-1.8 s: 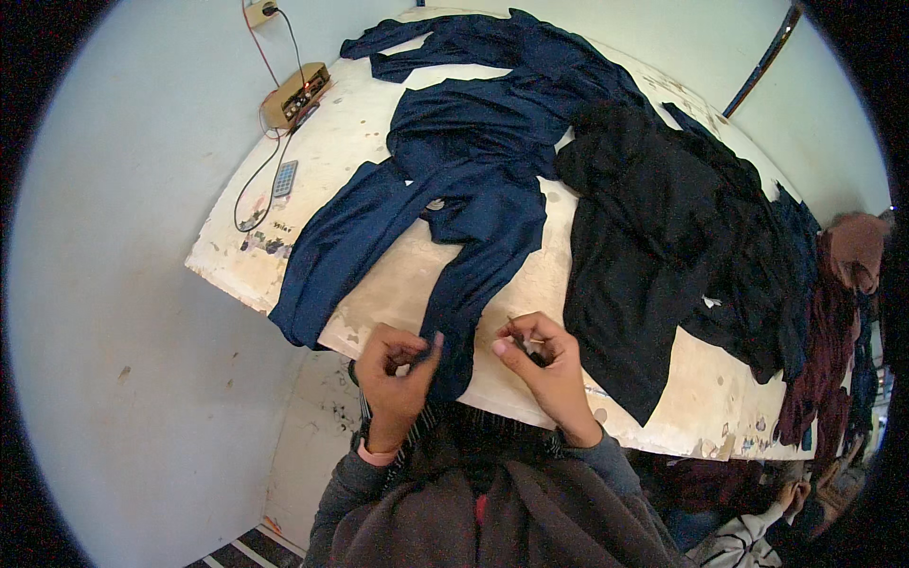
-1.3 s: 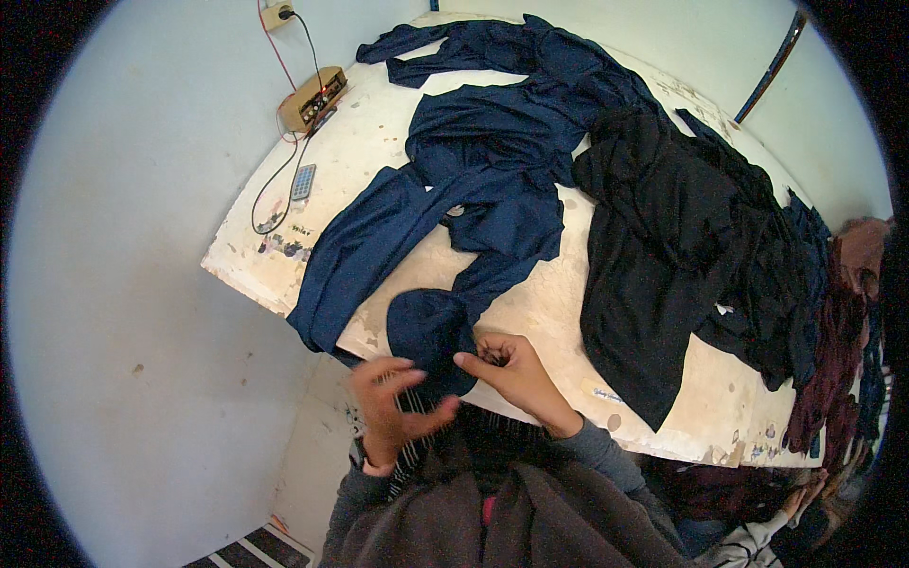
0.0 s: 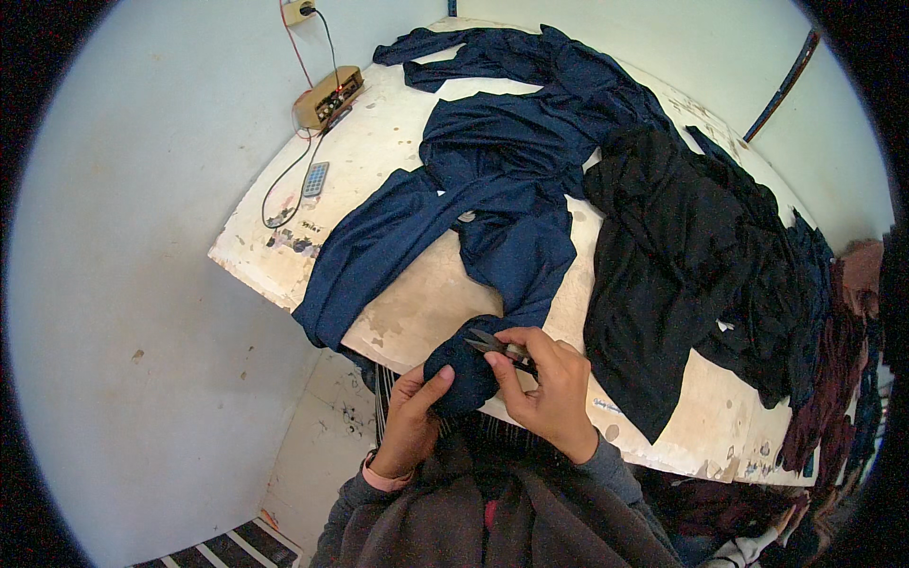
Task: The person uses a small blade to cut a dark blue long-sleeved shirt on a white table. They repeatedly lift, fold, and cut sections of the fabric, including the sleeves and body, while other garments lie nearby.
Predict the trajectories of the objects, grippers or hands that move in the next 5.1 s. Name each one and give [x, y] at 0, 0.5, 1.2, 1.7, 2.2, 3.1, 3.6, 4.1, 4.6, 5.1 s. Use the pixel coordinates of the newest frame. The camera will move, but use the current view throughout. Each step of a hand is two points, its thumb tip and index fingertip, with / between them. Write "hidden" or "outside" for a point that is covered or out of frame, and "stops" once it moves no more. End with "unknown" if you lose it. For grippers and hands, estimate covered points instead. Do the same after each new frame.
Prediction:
black thread snips: [501, 349] [502, 350] [520, 373] [536, 389] [592, 366] [586, 381] [572, 365] [570, 351] [541, 336] [500, 384]
left hand: [446, 368]/[464, 355] [461, 374]/[470, 358] [450, 391]/[461, 368] [496, 428]/[495, 400] [502, 383]/[525, 377] [503, 376]/[526, 363] [506, 376]/[526, 356] [455, 326]/[478, 301] [417, 348]/[391, 325] [438, 332]/[432, 327]
right hand: [489, 355]/[501, 341] [478, 351]/[481, 339] [497, 374]/[510, 364] [508, 393]/[510, 385] [564, 365]/[567, 361] [555, 375]/[557, 362] [553, 366]/[570, 358] [539, 348]/[546, 348] [510, 336]/[520, 343] [516, 374]/[501, 358]

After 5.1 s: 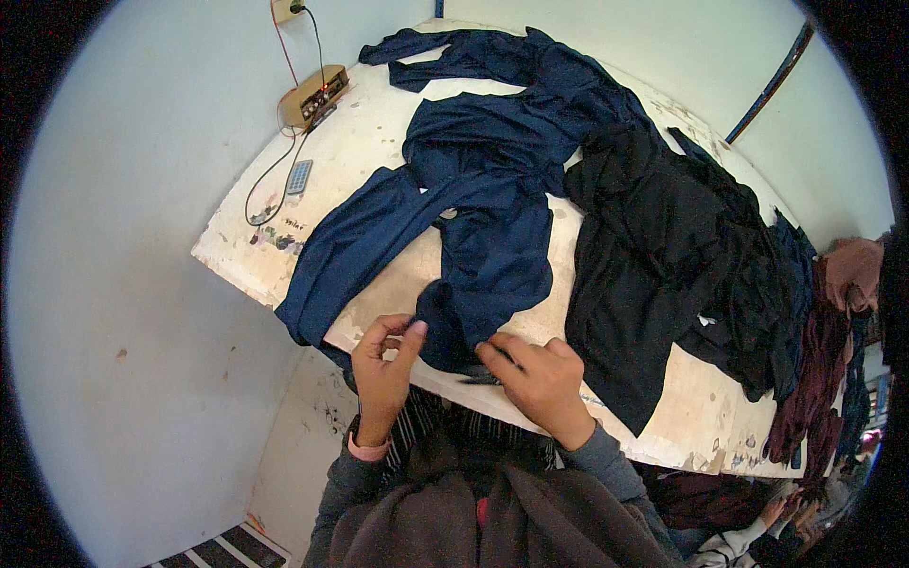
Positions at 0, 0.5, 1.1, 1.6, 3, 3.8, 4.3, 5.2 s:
dark blue long-sleeved shirt: [470, 189] [476, 187] [476, 186] [483, 190] [517, 381] [466, 389] [476, 394] [484, 399]
black thread snips: [483, 378] [490, 399] [498, 426] [528, 452] [556, 239] [514, 321] [507, 321] [521, 325]
left hand: [420, 327]/[414, 322] [473, 382]/[475, 374] [457, 414]/[473, 397] [454, 241]/[439, 188] [492, 387]/[516, 354] [445, 308]/[444, 294] [479, 328]/[483, 318] [485, 335]/[481, 305]
right hand: [499, 368]/[484, 352] [502, 401]/[489, 399] [500, 412]/[479, 383] [504, 476]/[490, 462] [534, 239]/[546, 230] [504, 338]/[494, 300] [498, 331]/[514, 316] [504, 331]/[528, 315]

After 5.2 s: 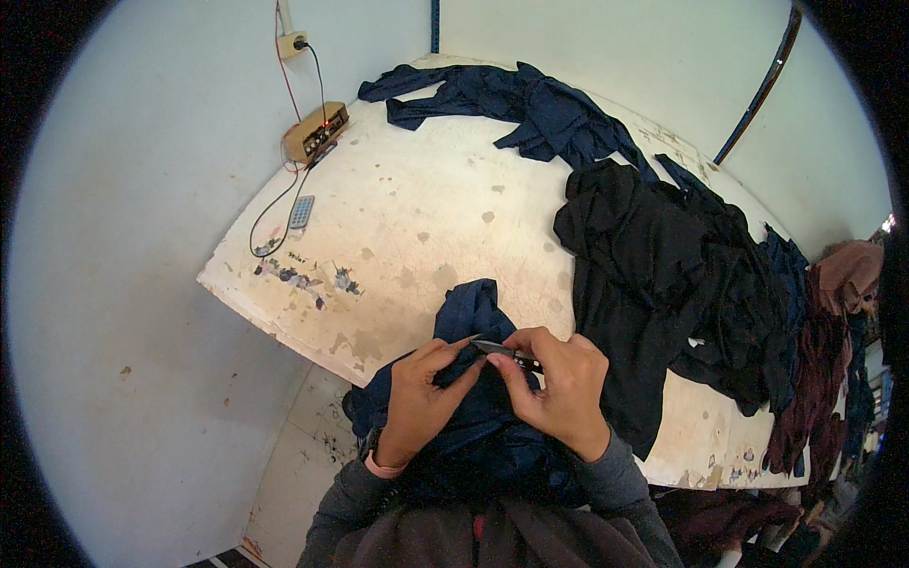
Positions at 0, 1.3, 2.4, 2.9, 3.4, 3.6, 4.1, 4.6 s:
dark blue long-sleeved shirt: [476, 423] [470, 432] [474, 408] [473, 413] [468, 399] [463, 399] [466, 399] [448, 400]
black thread snips: [508, 354] [484, 417] [553, 359] [536, 339] [543, 336] [541, 337] [547, 340] [545, 343]
left hand: [476, 364]/[472, 336] [458, 371]/[448, 366] [447, 368]/[453, 347] [444, 386]/[466, 337] [417, 376]/[444, 313] [402, 350]/[376, 308] [415, 361]/[395, 340] [295, 335]/[294, 323]
right hand: [493, 359]/[515, 344] [481, 403]/[482, 391] [517, 352]/[525, 340] [512, 335]/[509, 339] [515, 338]/[516, 338] [511, 339]/[518, 336] [518, 338]/[529, 344] [515, 339]/[529, 352]

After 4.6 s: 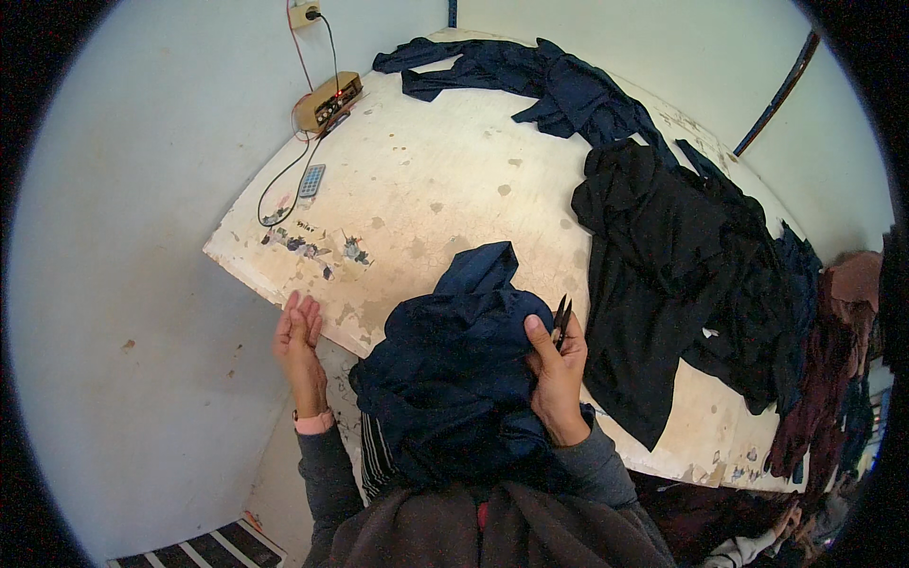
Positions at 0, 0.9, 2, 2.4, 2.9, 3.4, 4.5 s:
dark blue long-sleeved shirt: [457, 376] [480, 379] [471, 358] [481, 339] [493, 345] [492, 341] [484, 372]
black thread snips: [561, 322] [586, 319] [510, 385] [498, 409] [533, 378] [528, 374] [590, 329]
left hand: [303, 305]/[302, 293] [413, 325]/[422, 281] [497, 365]/[471, 313] [498, 369]/[494, 363] [491, 358]/[487, 355] [498, 365]/[494, 364] [450, 342]/[448, 344]
right hand: [529, 316]/[543, 331] [552, 314]/[561, 314] [502, 368]/[499, 357] [503, 398]/[508, 376] [537, 389]/[555, 370] [537, 383]/[552, 371] [560, 327]/[557, 328]

